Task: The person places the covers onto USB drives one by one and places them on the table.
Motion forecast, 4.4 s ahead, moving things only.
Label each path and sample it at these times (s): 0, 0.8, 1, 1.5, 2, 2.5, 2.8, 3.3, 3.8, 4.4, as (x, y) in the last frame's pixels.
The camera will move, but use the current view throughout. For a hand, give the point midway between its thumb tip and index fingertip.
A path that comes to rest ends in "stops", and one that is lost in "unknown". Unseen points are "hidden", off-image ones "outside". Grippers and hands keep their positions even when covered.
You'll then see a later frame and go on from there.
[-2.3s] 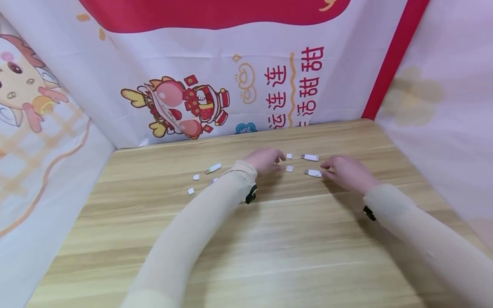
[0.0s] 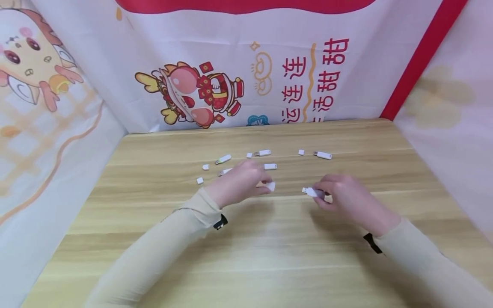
white USB drive: (313, 192) (283, 205) (275, 211) (263, 217) (262, 218) stops
white USB cap: (270, 186) (247, 206) (245, 214) (242, 218) (245, 218) stops
left hand: (269, 189) (245, 209) (243, 215) (241, 220) (242, 219) (245, 222) stops
right hand: (309, 195) (280, 207) (273, 214) (261, 220) (258, 220) stops

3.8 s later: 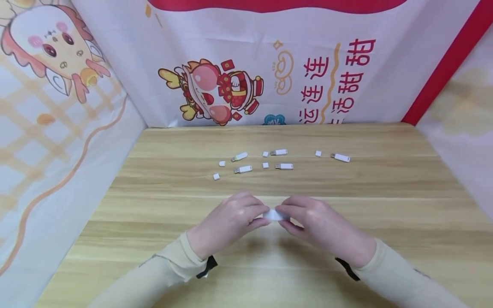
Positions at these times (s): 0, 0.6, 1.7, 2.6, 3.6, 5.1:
white USB drive: (279, 216) (278, 216) (279, 216) (279, 216) (286, 198) (286, 192)
white USB cap: (268, 215) (268, 216) (270, 216) (272, 215) (280, 197) (281, 192)
left hand: (267, 217) (266, 217) (268, 216) (269, 217) (278, 198) (272, 192)
right hand: (275, 219) (275, 220) (275, 220) (276, 218) (281, 200) (284, 191)

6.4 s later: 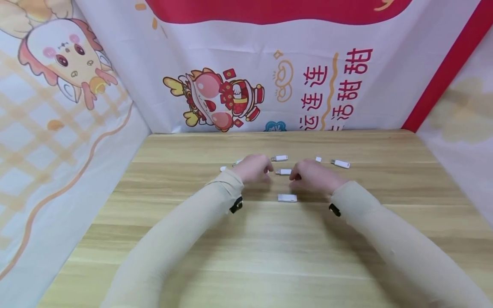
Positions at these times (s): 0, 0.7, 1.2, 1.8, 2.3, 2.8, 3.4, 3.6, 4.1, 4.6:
white USB drive: (285, 172) (285, 171) (284, 172) (295, 179) (306, 199) (301, 215) (297, 230) (297, 233) (296, 239) (295, 240)
white USB cap: hidden (266, 170) (267, 171) (274, 175) (268, 194) (268, 215) (270, 232) (272, 235) (276, 241) (276, 241)
left hand: (268, 176) (263, 171) (265, 173) (272, 179) (265, 198) (267, 217) (269, 234) (272, 238) (274, 242) (273, 242)
right hand: (286, 183) (282, 169) (280, 174) (291, 182) (301, 201) (296, 218) (292, 232) (291, 234) (292, 241) (290, 243)

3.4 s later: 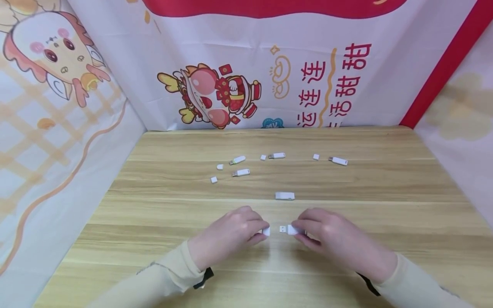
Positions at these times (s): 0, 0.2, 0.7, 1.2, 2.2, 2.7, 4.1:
white USB drive: (293, 229) (293, 233) (292, 239) (291, 240) (287, 238) (286, 236) (286, 232)
white USB cap: (266, 231) (268, 235) (272, 241) (272, 241) (274, 239) (275, 237) (278, 233)
left hand: (265, 233) (268, 237) (270, 242) (269, 241) (271, 240) (273, 239) (275, 233)
right hand: (289, 231) (287, 233) (288, 240) (287, 242) (283, 241) (281, 238) (281, 231)

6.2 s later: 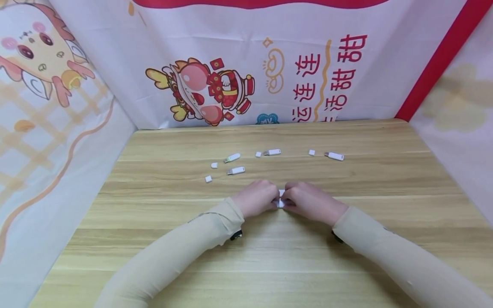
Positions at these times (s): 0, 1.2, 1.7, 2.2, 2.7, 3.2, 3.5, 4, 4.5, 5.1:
white USB drive: (237, 170) (237, 170) (237, 170) (237, 170) (234, 171) (234, 171) (239, 166) (256, 178) (282, 204) (292, 226)
white USB cap: (208, 179) (208, 179) (208, 179) (208, 179) (207, 178) (209, 178) (212, 177) (227, 189) (245, 215) (252, 234)
left hand: (274, 205) (272, 205) (239, 179) (205, 177) (207, 180) (209, 181) (213, 180) (227, 191) (244, 217) (250, 236)
right hand: (279, 205) (281, 202) (271, 178) (246, 170) (227, 171) (230, 172) (234, 169) (252, 182) (278, 208) (286, 228)

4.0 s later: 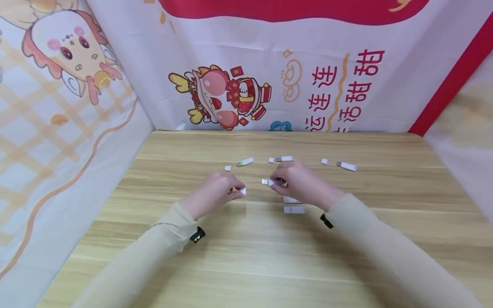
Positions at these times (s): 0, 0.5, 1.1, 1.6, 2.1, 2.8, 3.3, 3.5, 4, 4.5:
white USB drive: (272, 182) (298, 209) (309, 230) (302, 233) (295, 234) (292, 235) (291, 235) (290, 235) (288, 236) (286, 235)
white USB cap: (243, 191) (261, 217) (267, 235) (271, 236) stops
left hand: (242, 193) (259, 219) (265, 238) (269, 238) (270, 236) stops
right hand: (267, 186) (292, 212) (301, 232) (296, 238) (290, 237) (287, 236) (285, 236) (284, 236) (282, 236) (279, 235)

